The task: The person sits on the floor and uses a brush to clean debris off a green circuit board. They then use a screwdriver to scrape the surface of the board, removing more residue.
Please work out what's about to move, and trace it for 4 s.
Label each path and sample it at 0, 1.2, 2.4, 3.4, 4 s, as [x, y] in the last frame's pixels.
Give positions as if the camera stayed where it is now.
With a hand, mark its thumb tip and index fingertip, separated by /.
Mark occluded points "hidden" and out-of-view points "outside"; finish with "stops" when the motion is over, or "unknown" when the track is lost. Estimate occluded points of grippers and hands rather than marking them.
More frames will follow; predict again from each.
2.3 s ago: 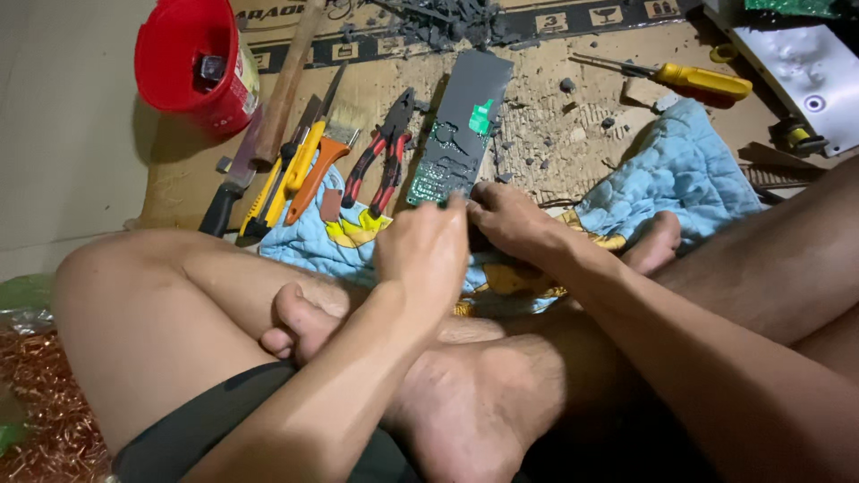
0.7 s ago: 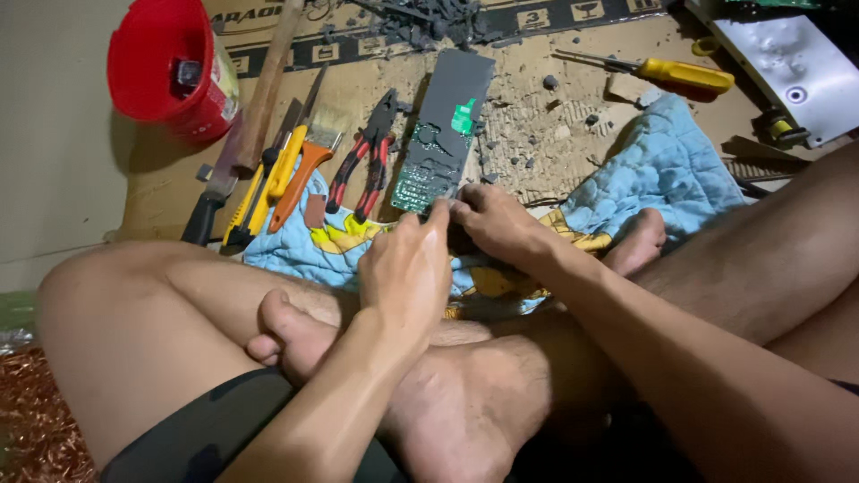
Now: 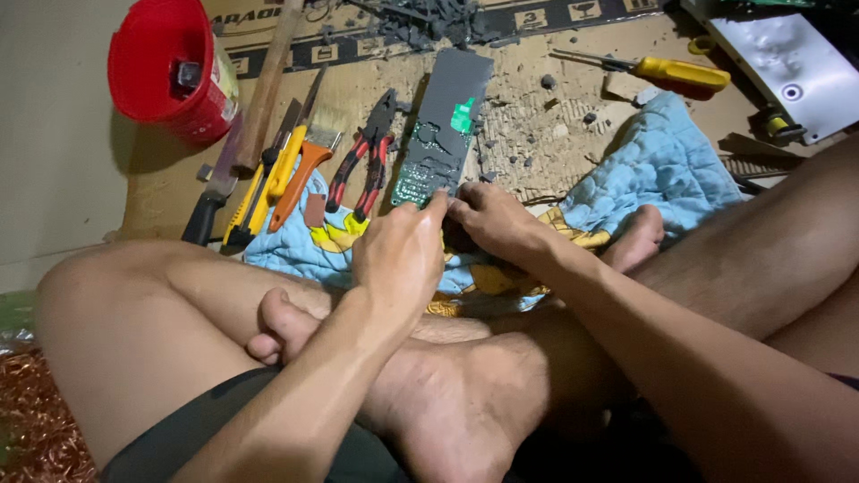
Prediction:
left hand: [422, 234]/[442, 200] [423, 223]/[433, 192] [408, 231]/[424, 191] [420, 207]/[426, 186] [437, 209]/[429, 194]

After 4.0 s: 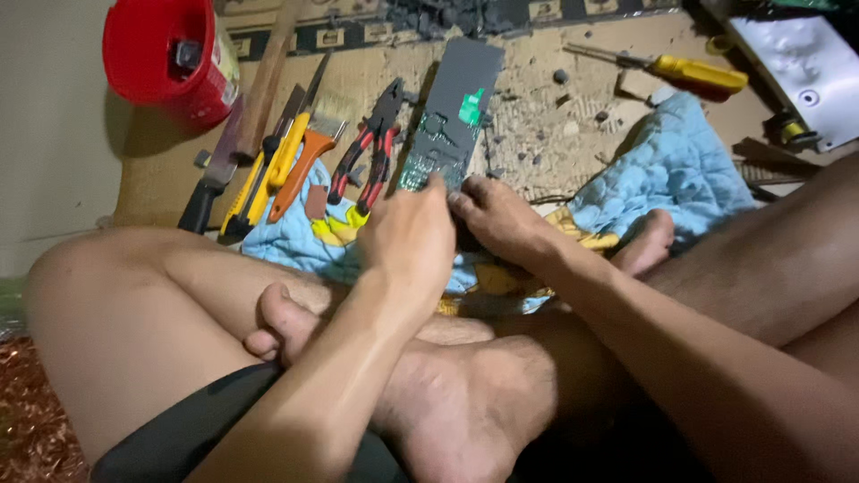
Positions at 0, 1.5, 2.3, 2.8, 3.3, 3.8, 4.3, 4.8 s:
left hand: [444, 203]/[436, 187] [418, 220]/[426, 183] [411, 243]/[418, 197] [417, 232]/[413, 186] [406, 227]/[418, 183] [407, 231]/[419, 187] [421, 228]/[424, 188] [420, 228]/[420, 182]

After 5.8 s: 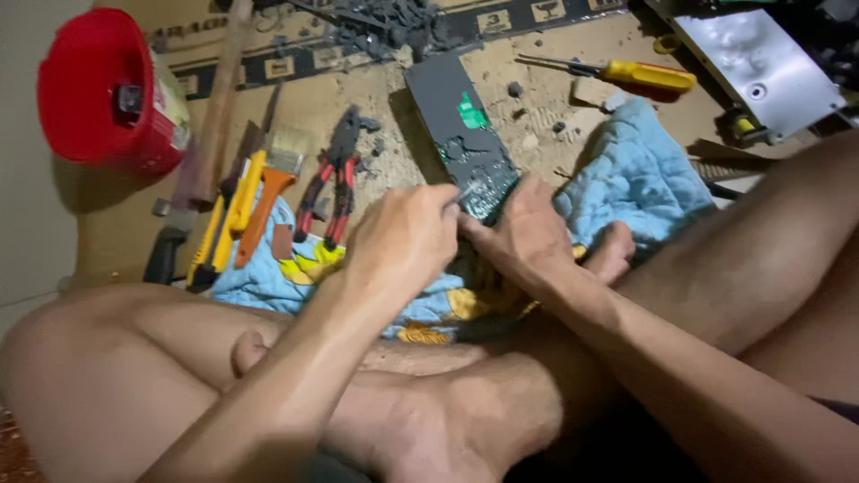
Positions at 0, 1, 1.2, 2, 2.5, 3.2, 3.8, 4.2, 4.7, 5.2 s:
green circuit board in gray potting compound: [463, 137] [425, 166] [424, 162] [428, 168] [424, 167] [427, 169] [428, 164] [420, 169] [416, 171] [414, 181]
yellow-handled knife: [251, 177] [251, 177] [251, 177] [251, 177] [251, 177] [257, 174] [258, 181] [297, 193] [333, 229] [325, 225]
left hand: [451, 209]/[462, 211] [452, 239]/[467, 226] [449, 248]/[464, 225] [456, 256]/[469, 228] [474, 237]/[486, 223] [294, 218]/[287, 207] [264, 209]/[252, 193] [298, 203]/[295, 202] [335, 242]/[334, 206] [308, 210]/[318, 189]
right hand: [456, 224]/[517, 196] [480, 238]/[500, 187] [480, 236]/[503, 184] [478, 239]/[504, 185] [475, 234]/[500, 184] [508, 181]/[520, 176] [476, 194]/[494, 198] [469, 186]/[486, 205] [402, 170]/[434, 158] [351, 184]/[400, 189]

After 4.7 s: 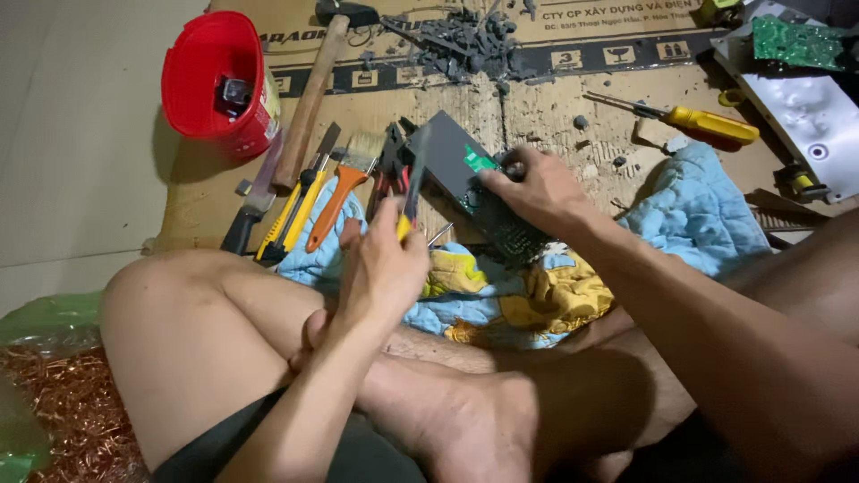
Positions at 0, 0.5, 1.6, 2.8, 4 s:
green circuit board in gray potting compound: [476, 185] [477, 193] [531, 180] stops
yellow-handled knife: [404, 225] [394, 224] [358, 228] [393, 213] [371, 193]
left hand: [416, 235]/[412, 205] [399, 203]/[403, 187] [437, 215]/[404, 220] [456, 203]/[428, 207] [449, 197]/[417, 197]
right hand: [471, 181]/[498, 175] [429, 187]/[465, 198] [490, 222]/[530, 140] [493, 207]/[532, 140] [494, 207]/[530, 139]

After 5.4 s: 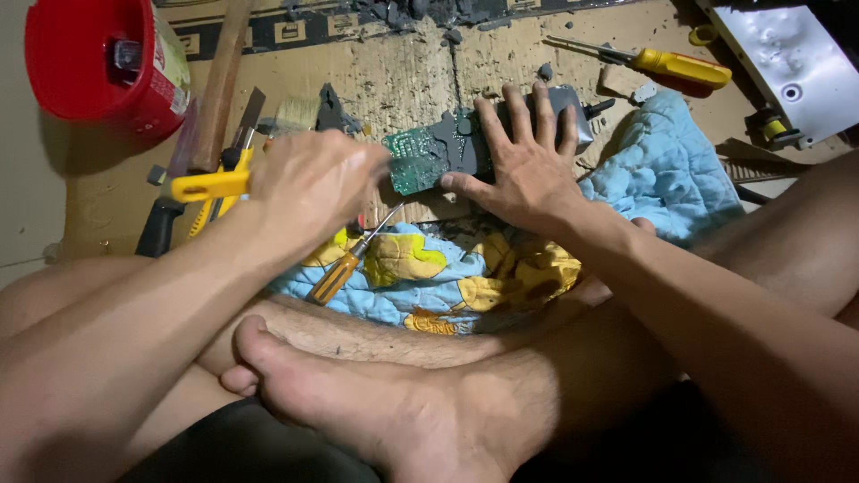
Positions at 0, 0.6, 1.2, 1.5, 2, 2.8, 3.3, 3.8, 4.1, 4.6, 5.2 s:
green circuit board in gray potting compound: [483, 141] [483, 140] [482, 139] [480, 138] [484, 140] [483, 140] [484, 141] [481, 140] [504, 171] stops
yellow-handled knife: [285, 178] [287, 178] [289, 202] [319, 203] [313, 209] [314, 219] [313, 224] [304, 232] [305, 231] [339, 221] [331, 212]
left hand: [372, 159]/[351, 185] [379, 150]/[376, 179] [346, 189]/[392, 172] [369, 181]/[414, 167] [356, 187]/[409, 156] [365, 187]/[407, 157] [354, 196]/[402, 159] [351, 194]/[382, 187] [374, 183]/[372, 194] [431, 187]/[410, 205] [417, 188]/[399, 202]
right hand: [441, 178]/[479, 94] [439, 178]/[478, 93] [439, 178]/[478, 94] [438, 178]/[478, 93] [440, 177]/[478, 93] [438, 178]/[476, 93] [438, 177]/[477, 93] [464, 205]/[480, 96] [478, 202]/[545, 147] [480, 222]/[535, 158] [476, 219]/[535, 160]

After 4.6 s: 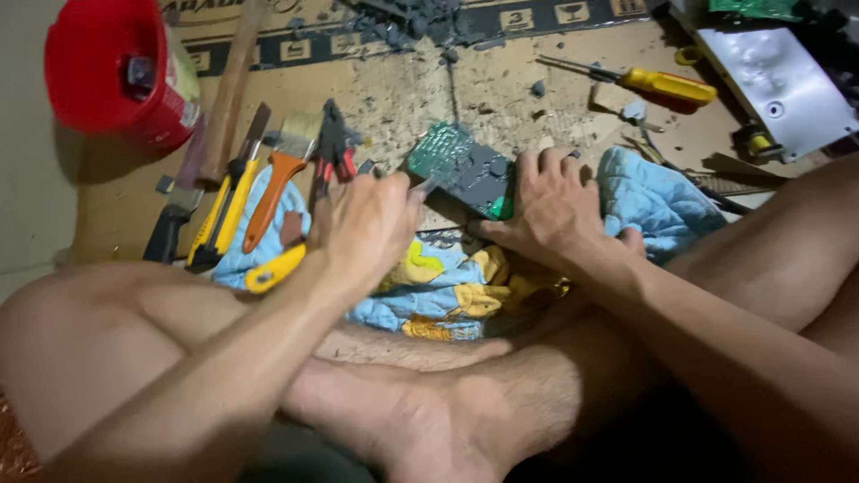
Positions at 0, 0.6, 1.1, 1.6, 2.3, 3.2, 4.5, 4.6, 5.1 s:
yellow-handled knife: [341, 231] [333, 222] [335, 226] [347, 231] [344, 223] [342, 210] [330, 171] [326, 172] [328, 199]
left hand: [429, 199]/[409, 217] [416, 200]/[399, 214] [411, 203]/[396, 216] [403, 212]/[399, 219] [396, 206]/[398, 212] [415, 189]/[403, 199] [390, 180]/[394, 188] [397, 177]/[387, 195] [398, 196]/[393, 205]

